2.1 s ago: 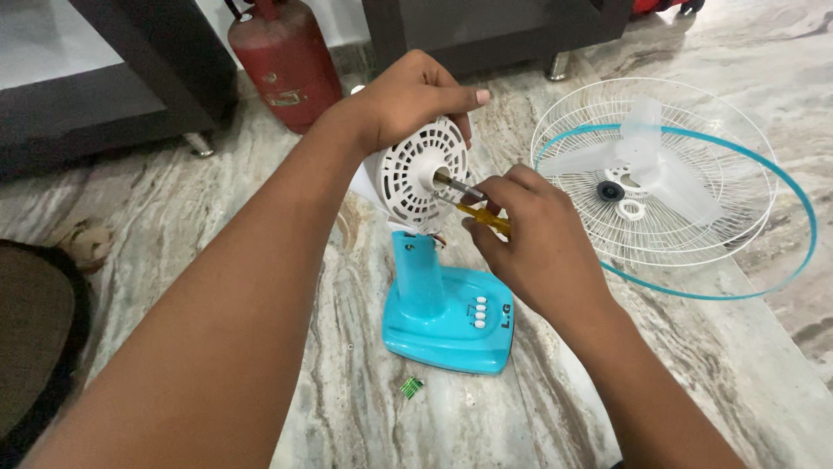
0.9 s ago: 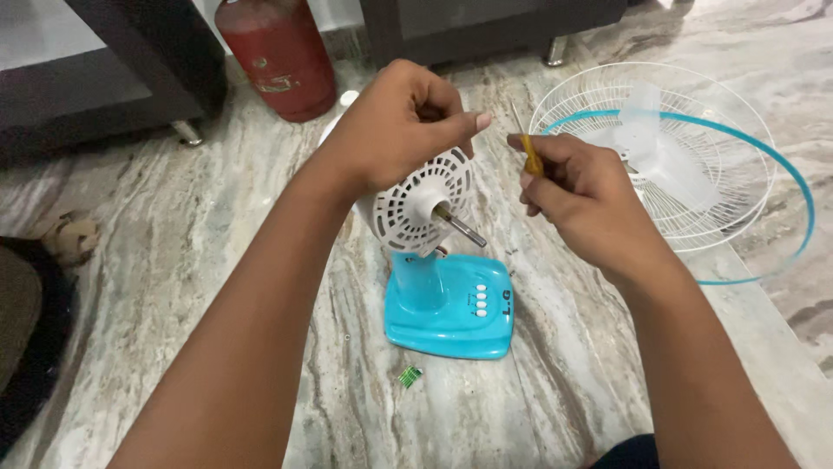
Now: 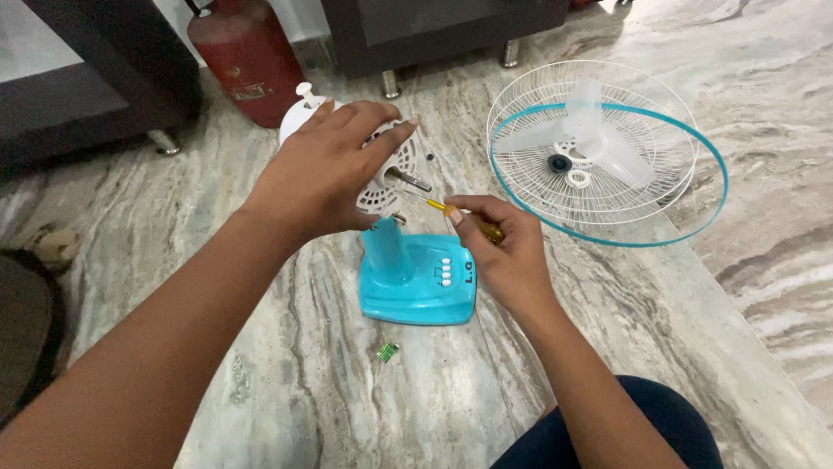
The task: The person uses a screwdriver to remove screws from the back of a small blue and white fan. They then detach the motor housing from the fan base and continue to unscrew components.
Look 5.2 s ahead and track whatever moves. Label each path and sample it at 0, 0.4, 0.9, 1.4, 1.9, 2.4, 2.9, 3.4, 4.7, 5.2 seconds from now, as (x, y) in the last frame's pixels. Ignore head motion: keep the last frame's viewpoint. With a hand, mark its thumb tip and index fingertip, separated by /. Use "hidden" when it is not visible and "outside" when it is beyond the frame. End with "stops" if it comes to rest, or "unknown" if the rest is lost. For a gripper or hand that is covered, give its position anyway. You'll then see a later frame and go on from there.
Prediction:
blue and white table fan: (383, 219) (392, 226) stops
left hand: (371, 224)/(410, 125) (384, 227)/(422, 130) (385, 221)/(422, 125) (388, 223)/(424, 126) (388, 223)/(425, 127) (387, 221)/(425, 129) (386, 224)/(424, 129) (387, 222)/(423, 129) stops
right hand: (457, 218)/(450, 207) (459, 211)/(452, 200) (459, 214)/(449, 196) (456, 212)/(448, 197) (456, 213)/(447, 197) (456, 213)/(448, 199) (453, 214)/(445, 199) (445, 207)/(449, 192) (441, 210)/(440, 206) (435, 214)/(436, 201)

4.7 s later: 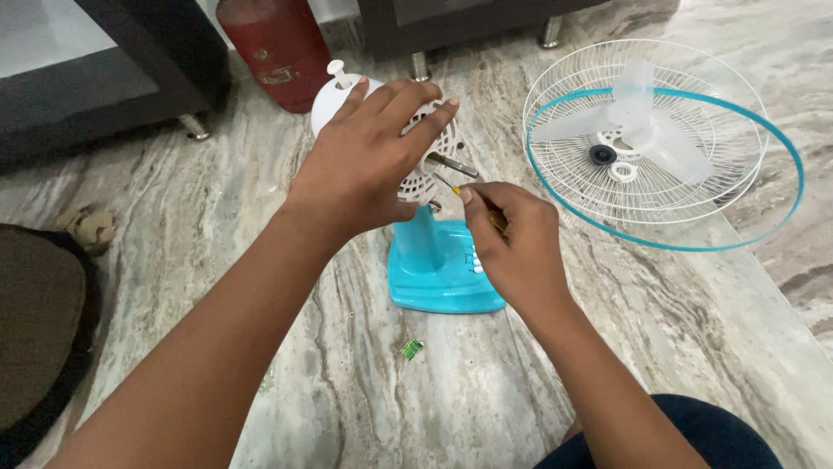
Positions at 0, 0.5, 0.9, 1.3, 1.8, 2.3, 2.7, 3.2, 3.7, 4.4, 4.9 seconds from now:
yellow-handled screwdriver: (470, 199) (471, 202) (469, 202) (468, 202) (469, 204) (470, 201) (471, 203) (469, 203) (469, 203) (486, 186) (483, 191)
right hand: (467, 200)/(466, 195) (461, 204)/(462, 190) (463, 210)/(460, 188) (467, 208)/(460, 191) (472, 204)/(462, 196) (463, 206)/(465, 195) (468, 212)/(464, 193) (469, 207)/(462, 194) (464, 205)/(459, 194) (444, 197)/(466, 184) (443, 191)/(453, 186)

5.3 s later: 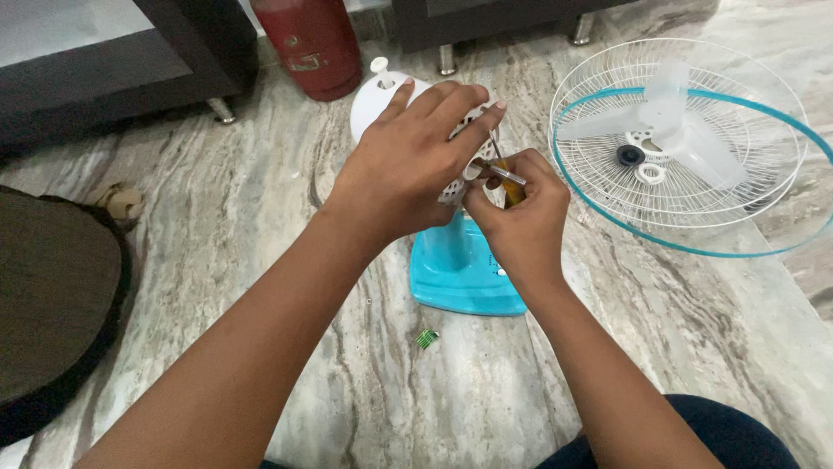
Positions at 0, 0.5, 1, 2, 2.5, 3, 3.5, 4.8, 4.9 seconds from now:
blue and white table fan: (442, 219) (441, 212) (420, 209) (413, 226) (405, 231) (409, 217) (401, 210) (399, 215) (398, 217)
yellow-handled screwdriver: (509, 180) (599, 154) (565, 219) (493, 177) (480, 179) (493, 183) (587, 113) (471, 169) (472, 169)
left hand: (443, 196)/(495, 111) (437, 209)/(488, 113) (386, 230)/(453, 139) (425, 85)/(400, 62) (381, 86)/(383, 93) (384, 93)/(386, 80) (394, 65)/(389, 76) (342, 165)/(291, 118) (348, 166)/(288, 119)
right hand: (475, 185)/(485, 179) (567, 158)/(574, 153) (551, 231)/(558, 233) (502, 182)/(480, 165) (481, 189)/(466, 173) (496, 190)/(480, 174) (584, 122)/(576, 111) (439, 178)/(443, 166) (438, 177)/(442, 166)

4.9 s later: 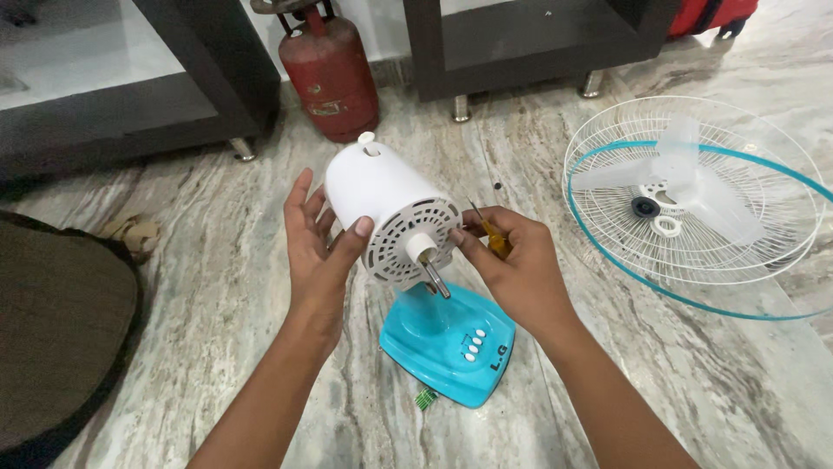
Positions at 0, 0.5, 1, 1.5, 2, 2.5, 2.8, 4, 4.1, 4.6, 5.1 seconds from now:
blue and white table fan: (414, 276) (417, 278) (420, 269) (410, 232) (429, 222) (438, 236) (437, 238) (434, 237) (438, 238) (451, 237) (444, 235)
yellow-handled screwdriver: (491, 229) (509, 221) (495, 239) (480, 249) (471, 246) (493, 251) (524, 232) (470, 257) (474, 258) (487, 257) (485, 253)
left hand: (366, 226)/(307, 175) (407, 298)/(378, 254) (446, 273)/(414, 247) (431, 250)/(405, 222) (447, 247)/(448, 226) (458, 263)/(458, 254) (446, 287)/(455, 260) (463, 256)/(435, 244) (467, 256)/(439, 243) (482, 256)/(446, 243) (478, 254)/(442, 242)
right hand: (456, 237)/(461, 224) (479, 225)/(471, 223) (476, 247)/(470, 243) (470, 254)/(468, 247) (475, 258)/(464, 241) (487, 257)/(481, 244) (515, 243)/(518, 209) (456, 261)/(457, 249) (460, 260)/(462, 250) (476, 258)/(481, 253) (475, 253)/(481, 251)

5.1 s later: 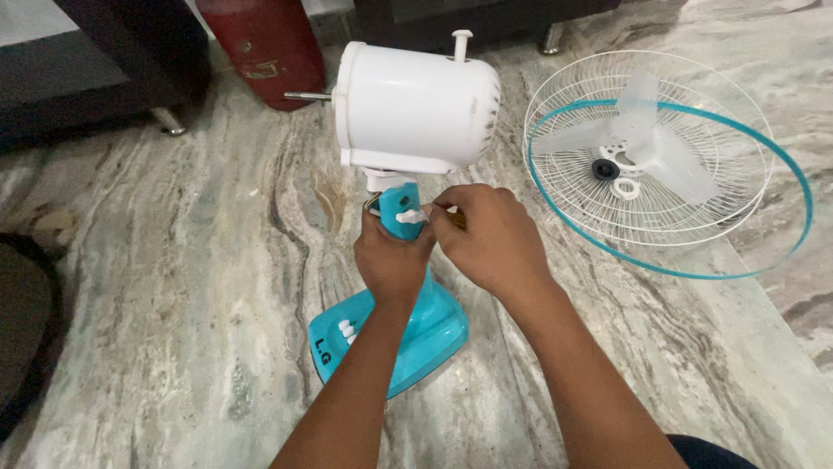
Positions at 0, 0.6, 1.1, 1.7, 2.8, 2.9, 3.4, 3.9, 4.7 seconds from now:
blue and white table fan: (400, 198) (401, 198) (409, 196) (415, 196) (411, 195) (412, 195) (413, 194) (398, 194) (416, 212)
yellow-handled screwdriver: (442, 214) (445, 213) (449, 212) (453, 210) (448, 206) (450, 208) (447, 211) (426, 209) (445, 230)
left hand: (437, 217)/(398, 206) (436, 215)/(398, 206) (445, 214)/(405, 206) (446, 216)/(408, 206) (446, 216)/(404, 202) (444, 220)/(407, 207) (444, 221)/(406, 209) (432, 219)/(397, 207) (445, 235)/(408, 219)
right hand: (431, 214)/(438, 213) (434, 213)/(439, 210) (438, 215)/(443, 210) (445, 217)/(449, 211) (444, 215)/(450, 209) (443, 214)/(450, 223) (437, 209)/(442, 212) (442, 227)/(430, 214) (447, 225)/(448, 247)

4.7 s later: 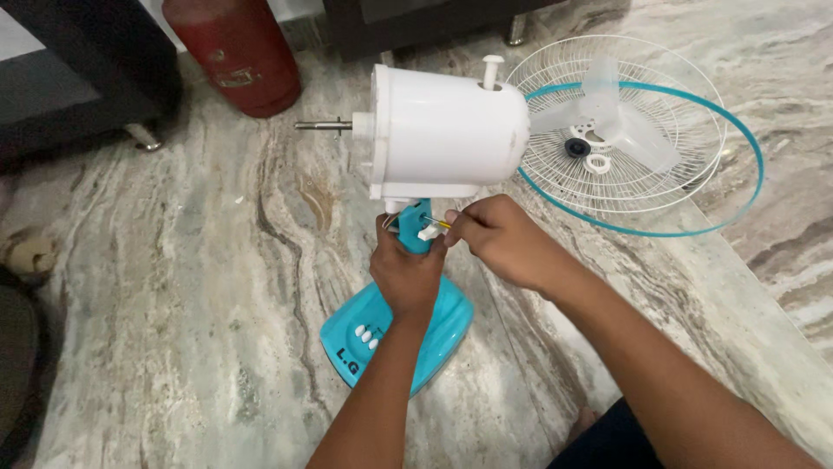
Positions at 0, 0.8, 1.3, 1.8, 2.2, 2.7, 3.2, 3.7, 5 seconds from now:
blue and white table fan: (415, 211) (398, 204) (399, 207) (399, 205) (398, 205) (400, 204) (404, 205) (403, 202) (396, 206)
yellow-handled screwdriver: (446, 225) (421, 214) (426, 212) (427, 213) (422, 217) (428, 212) (429, 219) (435, 217) (428, 217)
left hand: (445, 230)/(409, 219) (428, 222)/(400, 213) (435, 223)/(398, 212) (433, 222)/(394, 212) (422, 215)/(395, 210) (437, 220)/(401, 210) stops
right hand: (448, 220)/(450, 240) (450, 238)/(442, 216) (449, 228)/(444, 204) (460, 235)/(447, 222) (458, 231)/(453, 220) (450, 231)/(439, 221) (433, 242)/(436, 213) (446, 230)/(432, 213) (432, 220)/(438, 223)

